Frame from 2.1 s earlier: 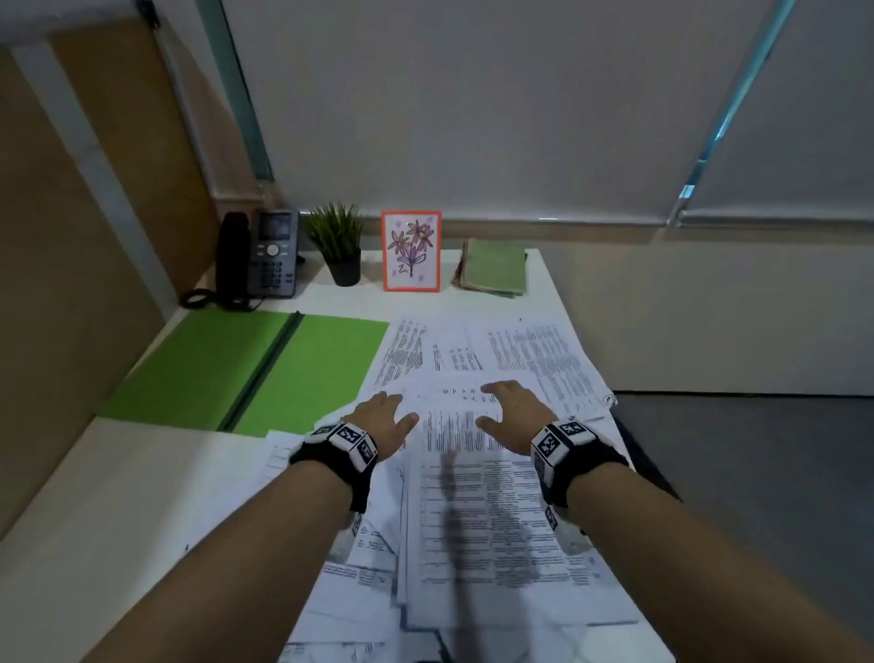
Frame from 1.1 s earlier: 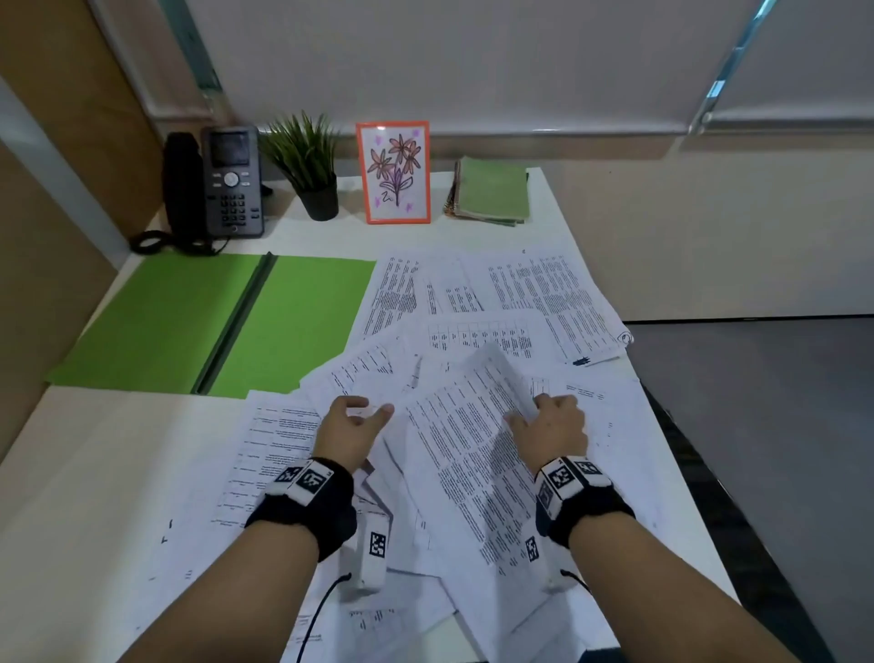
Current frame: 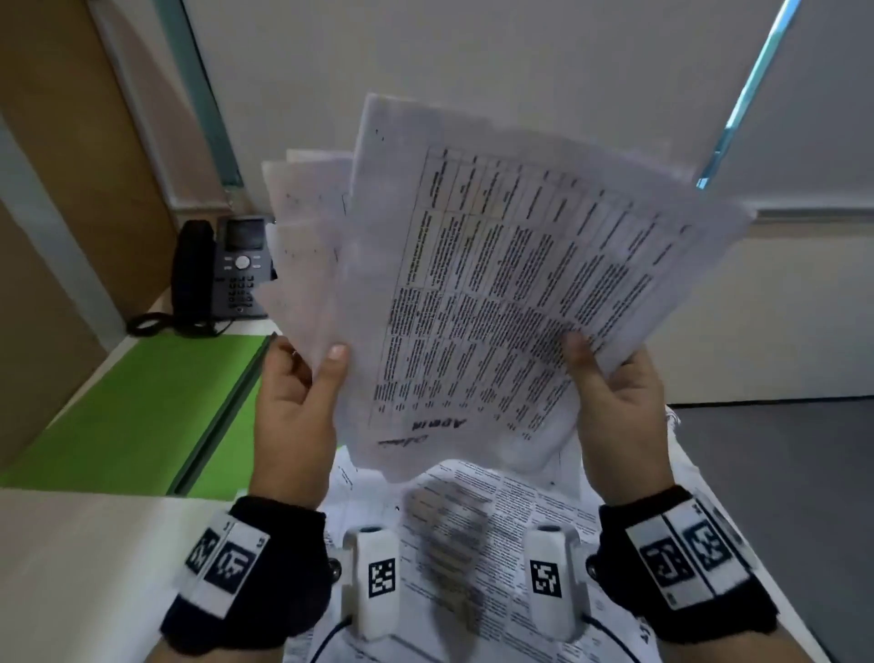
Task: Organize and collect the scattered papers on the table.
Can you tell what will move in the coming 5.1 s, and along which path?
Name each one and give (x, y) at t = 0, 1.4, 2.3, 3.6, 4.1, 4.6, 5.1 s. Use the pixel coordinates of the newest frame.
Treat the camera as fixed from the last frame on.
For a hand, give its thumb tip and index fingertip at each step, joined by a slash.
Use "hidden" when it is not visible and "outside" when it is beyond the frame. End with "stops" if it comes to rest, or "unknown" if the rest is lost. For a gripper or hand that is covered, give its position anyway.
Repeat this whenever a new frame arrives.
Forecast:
stack of printed papers: (492, 301) (470, 501) (328, 461) (452, 553) (442, 583) (431, 585) (433, 547)
papers marked Task List: hidden (521, 649) (559, 578) hidden hidden hidden hidden
left hand: (342, 346)/(335, 324) (377, 491)/(366, 469) (282, 478)/(250, 439) (335, 517)/(284, 472) (337, 504)/(283, 480) (337, 499)/(283, 468) (356, 524)/(339, 483)
right hand: (572, 334)/(574, 306) (536, 514)/(553, 453) (609, 454)/(604, 439) (527, 481)/(570, 419) (542, 481)/(578, 433) (521, 484)/(553, 451) (505, 496)/(529, 455)

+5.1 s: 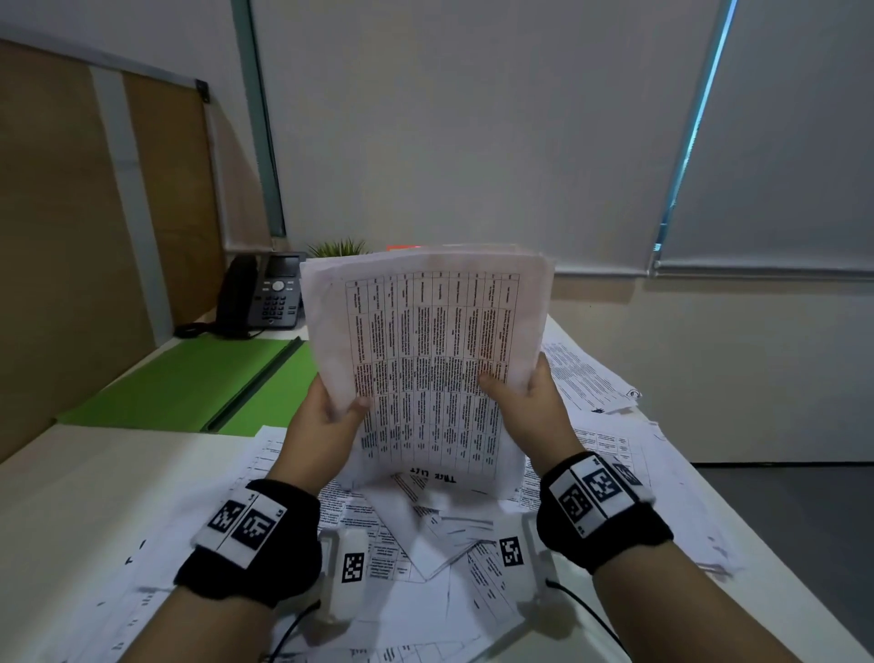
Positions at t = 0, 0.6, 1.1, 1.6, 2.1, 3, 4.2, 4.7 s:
stack of printed papers: (427, 369) (390, 343) (396, 344) (355, 344) (368, 367) (374, 359) (442, 352) (434, 379)
printed sheet with red writing: hidden (522, 477) (508, 478) (517, 440) (503, 367) (419, 402) hidden hidden
left hand: (369, 395)/(358, 367) (343, 373)/(332, 351) (353, 373)/(341, 348) (316, 377)/(302, 351) (327, 385)/(317, 357) (397, 407)/(381, 368) (384, 358)/(364, 330) (375, 370)/(330, 350)
right hand: (482, 371)/(501, 349) (525, 441)/(534, 416) (528, 558)/(512, 482) (525, 487)/(540, 492) (515, 373)/(505, 374) (397, 388)/(380, 382) (498, 351)/(512, 328) (503, 358)/(524, 342)

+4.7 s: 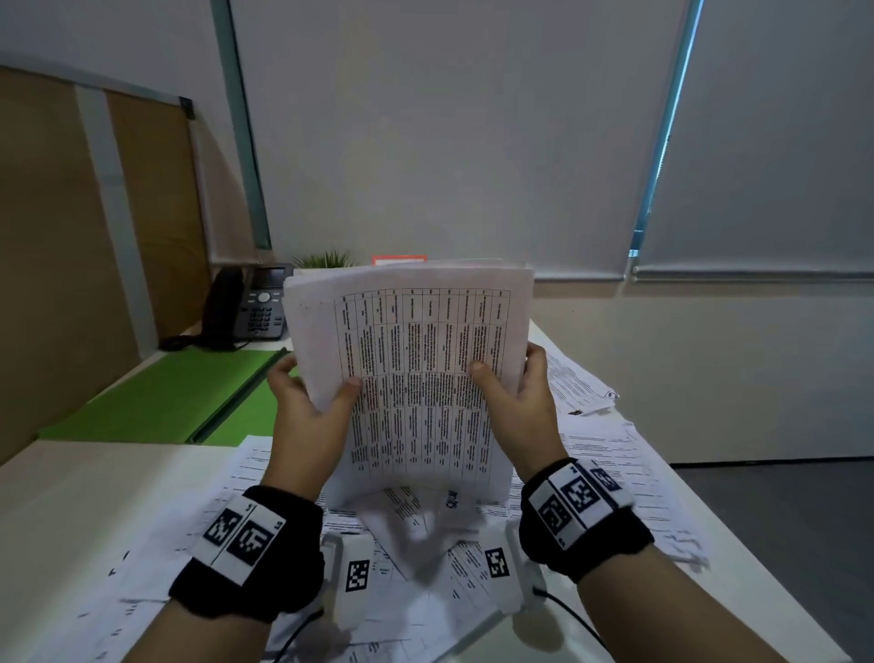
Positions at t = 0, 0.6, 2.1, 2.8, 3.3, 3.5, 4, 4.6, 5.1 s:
stack of printed papers: (412, 383) (391, 383) (314, 349) (403, 337) (399, 385) (396, 388) (394, 388) (367, 380) (285, 355)
papers marked Security: (631, 472) (631, 472) (501, 336) hidden hidden hidden hidden hidden hidden
bunch of printed sheets: hidden hidden (480, 494) (480, 494) (480, 494) (480, 494) (516, 446) (514, 403) (544, 314)
left hand: (355, 376)/(311, 357) (337, 392)/(330, 372) (285, 375)/(275, 349) (347, 369)/(326, 348) (341, 399)/(311, 377) (340, 405)/(330, 377) (344, 396)/(340, 383) (316, 394)/(305, 371) (248, 384)/(236, 373)
right hand: (477, 361)/(498, 345) (486, 437)/(491, 408) (547, 314)/(550, 302) (486, 323)/(499, 314) (470, 375)/(480, 363) (462, 398)/(473, 382) (531, 454)/(565, 423) (572, 401)/(567, 390) (596, 348)/(597, 340)

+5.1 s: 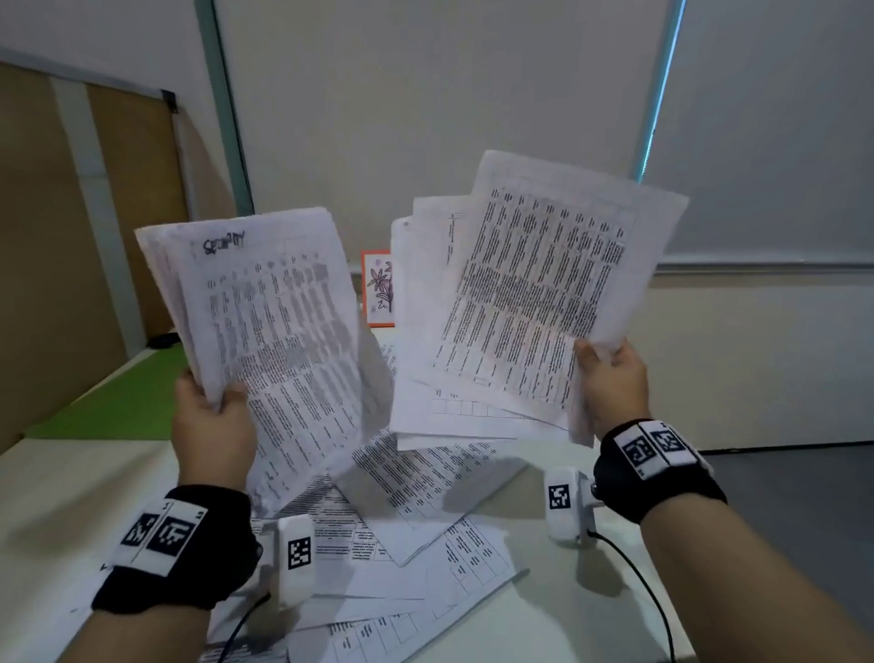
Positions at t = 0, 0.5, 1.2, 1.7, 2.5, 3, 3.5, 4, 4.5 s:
stack of printed papers: (273, 349) (400, 383) (415, 393) (414, 391) (307, 366) (313, 372) (283, 372) (368, 369) (387, 355)
bunch of printed sheets: (526, 301) (446, 335) hidden hidden hidden hidden hidden hidden hidden
printed table sheet: (417, 478) (417, 478) (417, 478) (417, 478) (418, 471) (419, 468) (492, 307) (382, 345) hidden
left hand: (237, 378)/(224, 367) (306, 365)/(330, 358) (358, 372)/(313, 345) (358, 410)/(336, 391) (256, 391)/(248, 373) (262, 396)/(256, 380) (230, 400)/(227, 382) (297, 398)/(295, 366) (316, 375)/(294, 346)
right hand: (581, 338)/(583, 330) (494, 371)/(498, 362) (480, 360)/(519, 328) (481, 378)/(494, 363) (463, 437)/(482, 416) (469, 454)/(487, 437) (553, 365)/(551, 363) (462, 388)/(470, 380) (436, 385)/(467, 360)

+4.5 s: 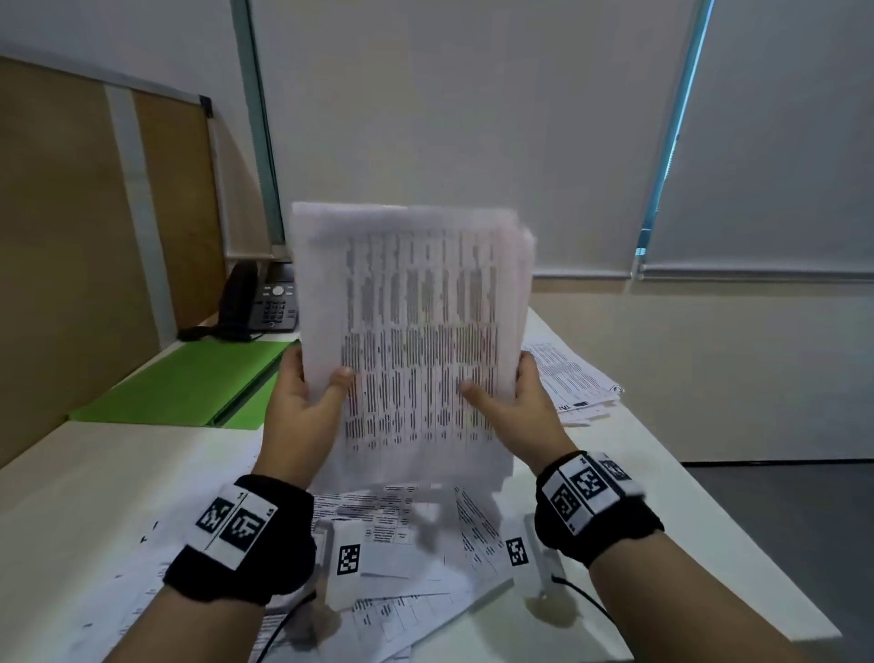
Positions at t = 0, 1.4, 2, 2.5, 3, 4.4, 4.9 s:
stack of printed papers: (412, 349) (313, 363) (297, 356) (318, 356) (337, 383) (409, 365) (394, 374)
fanned printed sheets: (403, 540) (371, 517) (409, 461) (506, 343) (482, 283) hidden hidden
left hand: (345, 366)/(325, 338) (251, 389)/(240, 365) (241, 386)/(230, 365) (268, 388)/(259, 369) (302, 405)/(292, 380) (337, 413)/(340, 399) (348, 402)/(335, 377)
right hand: (459, 379)/(488, 356) (400, 481)/(449, 435) (467, 412)/(473, 388) (581, 361)/(610, 348) (576, 328)/(594, 320) (498, 376)/(519, 363) (463, 404)/(493, 369)

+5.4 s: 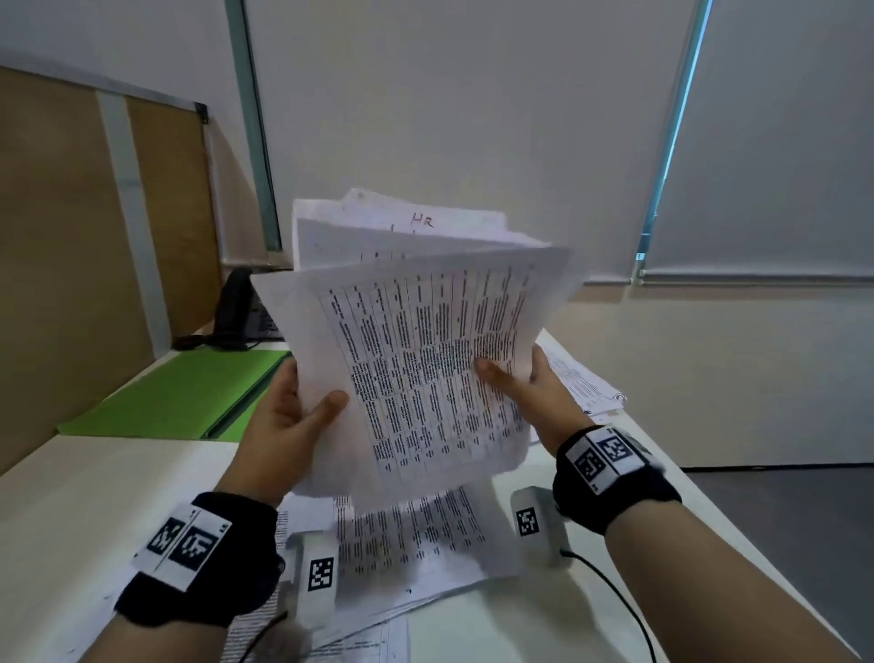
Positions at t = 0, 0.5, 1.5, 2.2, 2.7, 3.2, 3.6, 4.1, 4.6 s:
stack of printed papers: (417, 362) (424, 319) (402, 388) (283, 404) (283, 396) (287, 381) (395, 402) (437, 372) (429, 391)
papers marked Admin: (417, 547) (417, 547) (417, 547) (372, 524) (425, 416) (466, 331) (436, 351) hidden hidden
left hand: (341, 395)/(335, 356) (362, 360)/(343, 328) (347, 417)/(334, 385) (238, 434)/(227, 418) (241, 419)/(229, 400) (255, 406)/(239, 381) (310, 385)/(341, 378) (324, 332)/(342, 330) (358, 376)/(330, 350)
right hand: (469, 360)/(497, 337) (481, 328)/(498, 316) (459, 410)/(478, 379) (422, 501)/(463, 432) (496, 405)/(492, 406) (537, 350)/(536, 338) (485, 383)/(502, 359) (483, 371)/(534, 327) (494, 379)/(512, 354)

